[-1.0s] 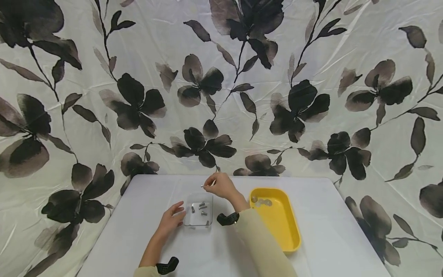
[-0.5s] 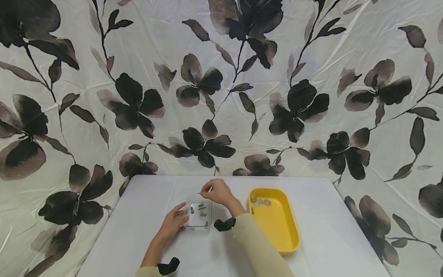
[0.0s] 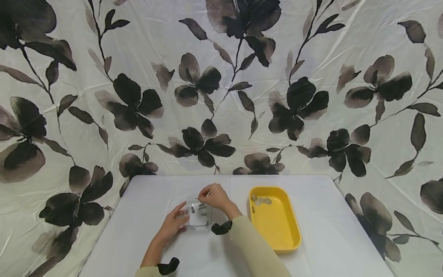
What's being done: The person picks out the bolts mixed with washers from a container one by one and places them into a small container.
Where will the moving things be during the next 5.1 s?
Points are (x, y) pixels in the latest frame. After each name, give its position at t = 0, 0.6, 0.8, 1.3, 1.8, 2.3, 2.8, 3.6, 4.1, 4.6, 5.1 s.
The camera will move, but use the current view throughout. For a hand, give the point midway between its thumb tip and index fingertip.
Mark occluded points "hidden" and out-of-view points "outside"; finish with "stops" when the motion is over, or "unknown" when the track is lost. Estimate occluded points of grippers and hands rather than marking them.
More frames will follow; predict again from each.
small silver bolt: (198, 198) (197, 208) stops
left hand: (182, 208) (183, 208) (183, 207) (181, 203) (197, 196) (221, 195) (237, 204) (248, 216) (248, 218) stops
right hand: (193, 198) (193, 199) (194, 199) (204, 193) (224, 189) (242, 190) (248, 201) (248, 207) (246, 208) (251, 205) (252, 205)

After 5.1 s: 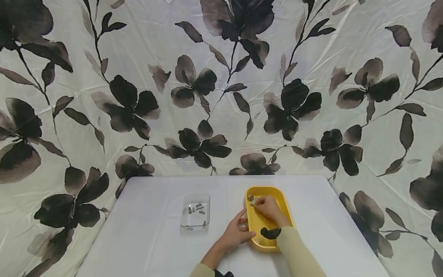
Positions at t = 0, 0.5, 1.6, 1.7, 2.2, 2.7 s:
small silver bolt: (253, 205) (254, 201) (228, 185) (224, 186) (210, 188) (201, 193)
left hand: (245, 220) (237, 215) (177, 201) (175, 202) (178, 208) (179, 209)
right hand: (248, 206) (249, 200) (223, 186) (220, 186) (207, 189) (198, 194)

